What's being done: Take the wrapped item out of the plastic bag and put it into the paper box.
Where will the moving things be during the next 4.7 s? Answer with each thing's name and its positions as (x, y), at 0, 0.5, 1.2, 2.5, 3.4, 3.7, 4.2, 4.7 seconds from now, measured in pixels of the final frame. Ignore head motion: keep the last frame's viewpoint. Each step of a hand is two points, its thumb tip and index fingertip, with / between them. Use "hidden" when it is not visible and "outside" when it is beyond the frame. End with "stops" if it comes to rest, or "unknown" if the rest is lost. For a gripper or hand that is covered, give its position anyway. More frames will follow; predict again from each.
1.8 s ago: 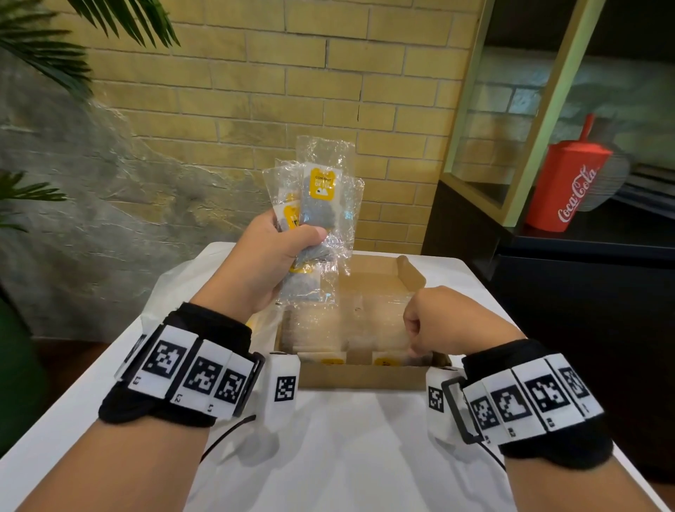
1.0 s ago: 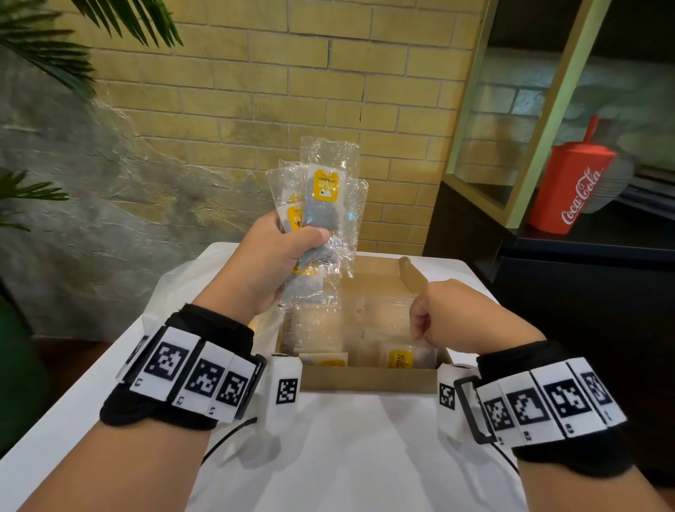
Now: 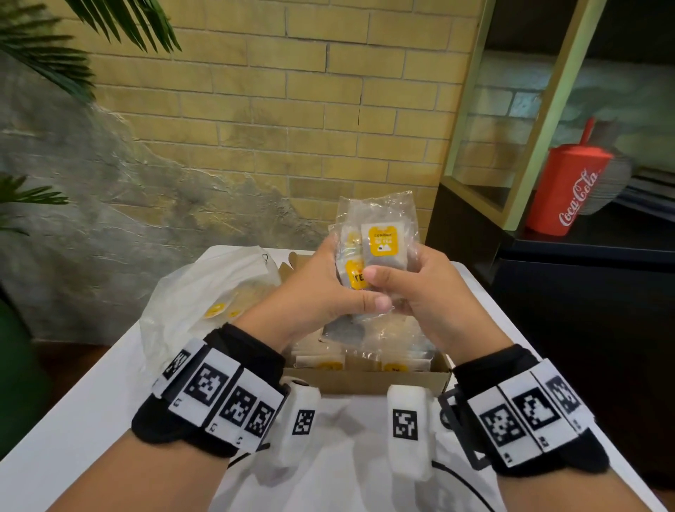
bunch of wrapped tea bags: (374, 259) (375, 252) (427, 235) (444, 227) (360, 261) (315, 234) (321, 235) (337, 244)
wrapped tea bag with yellow label: hidden (350, 231) (354, 235) (321, 355) hidden hidden hidden hidden
wrapped tea bag with yellow label: hidden hidden (444, 219) (465, 212) (396, 232) (388, 301) (394, 359) hidden
left hand: (397, 304)/(377, 237) (365, 270)/(365, 244) (338, 244)/(341, 244) (297, 353)/(312, 351) (369, 281)/(366, 255) (316, 247)/(314, 224) (321, 248)/(315, 233) (346, 256)/(341, 236)
right hand: (362, 271)/(359, 253) (365, 267)/(362, 252) (410, 245)/(414, 228) (430, 236)/(436, 217) (389, 254)/(391, 240) (399, 313)/(395, 306) (420, 348)/(414, 353) (369, 275)/(381, 233)

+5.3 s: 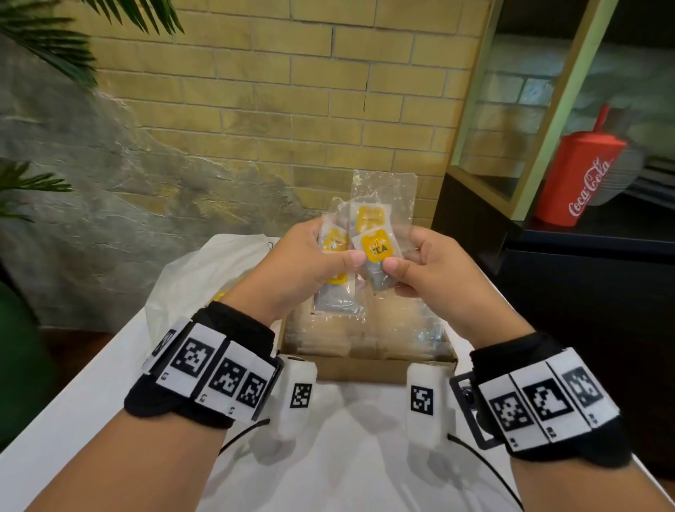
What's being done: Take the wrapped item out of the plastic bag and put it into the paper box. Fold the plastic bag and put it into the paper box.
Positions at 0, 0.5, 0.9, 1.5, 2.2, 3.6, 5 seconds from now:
translucent plastic bag: (200, 274) (200, 274) (200, 274) (200, 274) (200, 274) (200, 274) (227, 294)
bunch of wrapped tea bags: (353, 241) (299, 204) (311, 209) (305, 235) (353, 252) hidden hidden
wrapped tea bag with yellow label: (378, 251) (367, 303) hidden hidden hidden hidden hidden
wrapped tea bag with yellow label: hidden (304, 186) (318, 191) (376, 278) hidden hidden hidden
wrapped tea bag with yellow label: hidden hidden hidden hidden (367, 273) (378, 260) hidden
left hand: (371, 259)/(367, 237) (307, 213)/(308, 202) (318, 219)/(318, 205) (325, 214)/(318, 215) (374, 241)/(364, 245) (353, 332)/(369, 335) (189, 297)/(169, 284)
right hand: (380, 258)/(372, 228) (378, 297)/(371, 298) (378, 312)/(363, 311) (390, 278)/(387, 281) (370, 268)/(376, 248) (398, 260)/(392, 261) (358, 351)/(350, 301)

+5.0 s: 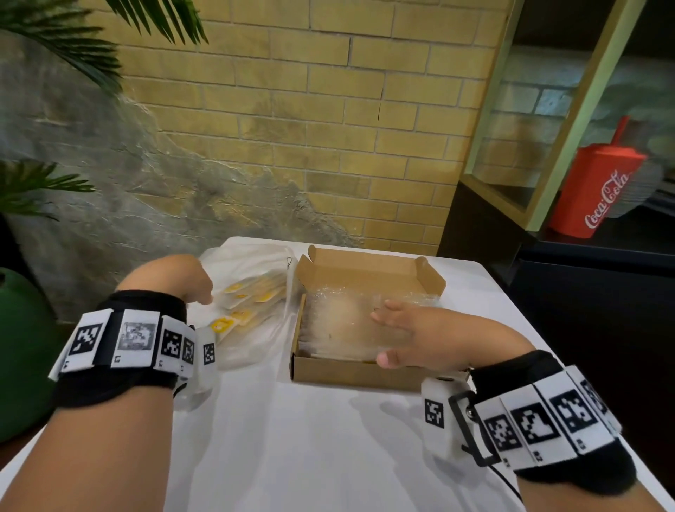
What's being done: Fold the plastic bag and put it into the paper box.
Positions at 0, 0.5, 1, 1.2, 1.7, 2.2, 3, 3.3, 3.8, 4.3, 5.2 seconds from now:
translucent plastic bag: (245, 296) (270, 280) (272, 257) (281, 225) (336, 198) (435, 133) (391, 149) (393, 139) (392, 167) (321, 148) (299, 148)
bunch of wrapped tea bags: (248, 304) hidden hidden hidden hidden (386, 214) (396, 224) (401, 217) (397, 221) (341, 193) (327, 193)
wrapped tea bag with yellow label: hidden hidden hidden hidden hidden hidden hidden hidden (450, 189) (457, 253) hidden
wrapped tea bag with yellow label: hidden hidden hidden hidden hidden hidden hidden hidden hidden (328, 190) (314, 189)
left hand: (207, 298)/(188, 285) (271, 230)/(278, 200) (271, 202)/(284, 131) (263, 170)/(253, 74) (305, 177)/(288, 44) (452, 240)/(359, 187) (379, 269)/(403, 241) (420, 268)/(426, 249) (404, 274)/(400, 256) (343, 234)/(340, 228) (326, 227)/(319, 216)
right hand: (372, 357)/(364, 307) (365, 327)/(356, 288) (364, 310)/(355, 280) (358, 306)/(353, 256) (357, 299)/(350, 272) (407, 235)/(415, 270) (409, 245)/(421, 258) (424, 219)/(421, 245) (448, 217)/(446, 203) (464, 230)/(458, 222) (407, 296)/(372, 291)

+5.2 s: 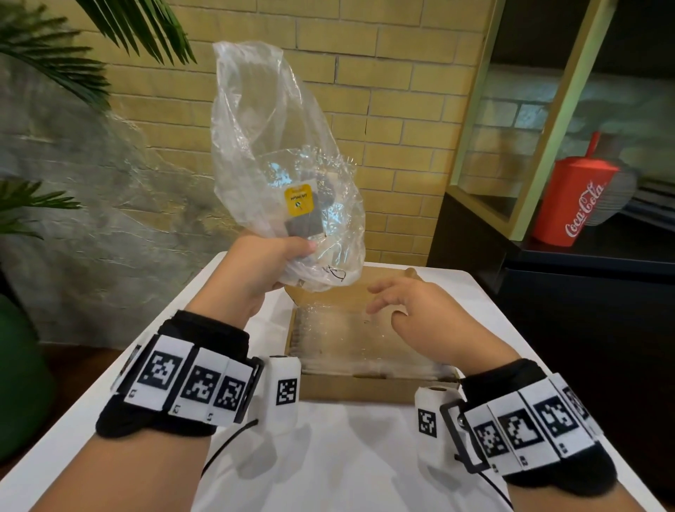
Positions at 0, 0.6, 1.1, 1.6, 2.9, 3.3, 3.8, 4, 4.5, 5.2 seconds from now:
translucent plastic bag: (285, 169) (313, 184) (356, 192) (270, 163) (360, 203) (366, 207) (301, 184) (293, 179) (299, 174) (294, 167)
bunch of wrapped tea bags: (314, 209) (337, 222) (364, 241) (301, 197) (372, 245) (365, 253) (326, 232) (321, 224) (329, 218) (330, 207)
wrapped tea bag with yellow label: (302, 206) (325, 219) (379, 247) (395, 256) hidden hidden hidden hidden hidden hidden
wrapped tea bag with yellow label: hidden hidden hidden hidden (383, 231) (389, 238) (409, 265) (386, 304) hidden hidden
left hand: (314, 243)/(307, 233) (338, 258)/(336, 245) (380, 295)/(387, 260) (308, 237)/(292, 232) (369, 297)/(378, 268) (371, 301)/(376, 274) (316, 265)/(311, 245) (310, 258)/(307, 238) (317, 257)/(313, 240) (324, 259)/(333, 243)
right hand: (396, 309)/(362, 305) (395, 293)/(374, 285) (378, 259)/(386, 258) (416, 265)/(409, 262) (385, 257)/(400, 255) (413, 270)/(392, 250) (429, 253)/(424, 256) (394, 284)/(388, 291) (354, 371)/(358, 317) (344, 226)/(352, 231)

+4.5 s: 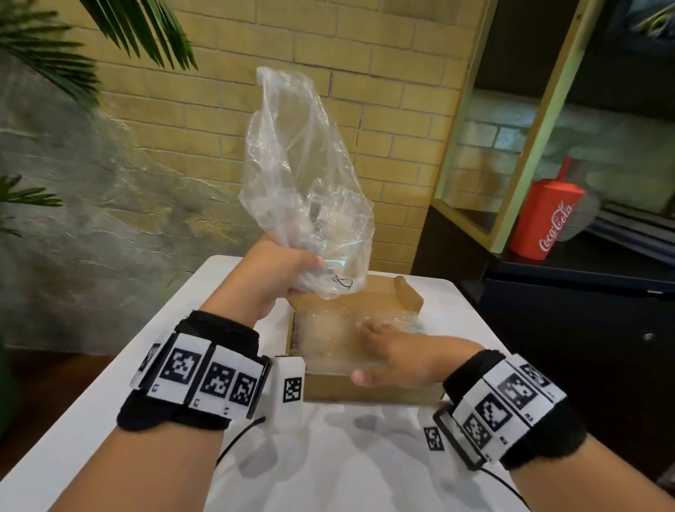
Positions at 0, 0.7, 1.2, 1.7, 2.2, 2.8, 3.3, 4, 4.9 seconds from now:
translucent plastic bag: (306, 185) (304, 179) (264, 180) (262, 175) (272, 177) (276, 178) (284, 182) (295, 192) (250, 181)
bunch of wrapped tea bags: (332, 227) (335, 217) (305, 217) (306, 215) (313, 219) (314, 217) (322, 221) (318, 229) (286, 209)
wrapped tea bag with yellow label: hidden (354, 217) (393, 231) (374, 282) (374, 285) hidden hidden hidden hidden
left hand: (320, 263)/(316, 247) (328, 265)/(337, 251) (302, 249)/(298, 246) (300, 246)/(296, 244) (305, 248)/(301, 242) (305, 246)/(297, 235) (313, 251)/(310, 238) (307, 267)/(317, 245) (282, 250)/(280, 250)
right hand: (353, 372)/(354, 321) (348, 236)/(357, 241) (420, 228)/(408, 217) (402, 284)/(373, 269) (384, 275)/(378, 276) (368, 326)/(360, 316) (348, 393)/(346, 327) (359, 248)/(319, 223) (389, 277)/(373, 280)

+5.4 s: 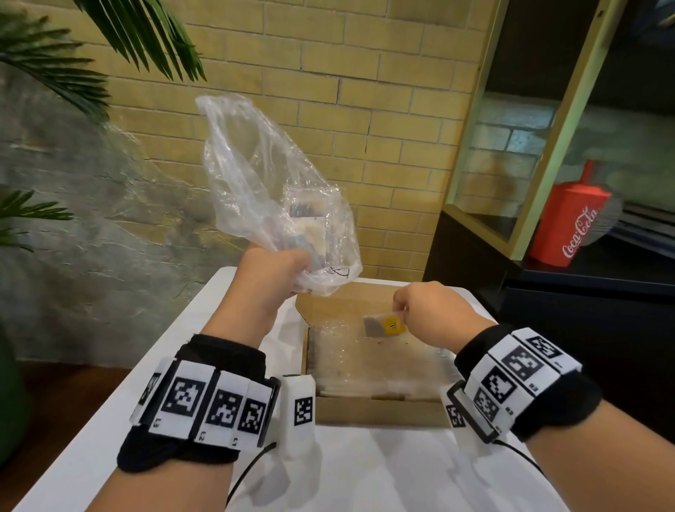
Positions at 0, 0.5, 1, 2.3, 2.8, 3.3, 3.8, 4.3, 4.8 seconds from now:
translucent plastic bag: (274, 195) (288, 199) (323, 202) (369, 213) (364, 196) (373, 212) (438, 233) (476, 286) (476, 324)
bunch of wrapped tea bags: (309, 227) (319, 231) (358, 238) (427, 235) (382, 234) (344, 227) (300, 219) (312, 228) (325, 240)
left hand: (302, 268)/(300, 265) (319, 271)/(311, 262) (338, 290)/(347, 259) (342, 235)/(291, 180) (410, 259)/(389, 213) (389, 261)/(379, 238) (336, 244)/(329, 224) (347, 251)/(345, 239) (356, 246)/(358, 249)
right hand: (411, 314)/(394, 315) (370, 374)/(373, 334) (375, 248)/(380, 224) (411, 253)/(411, 266) (381, 267)/(368, 238) (366, 293)/(426, 190) (499, 264)/(468, 228) (532, 326)/(518, 302) (502, 352)/(503, 316)

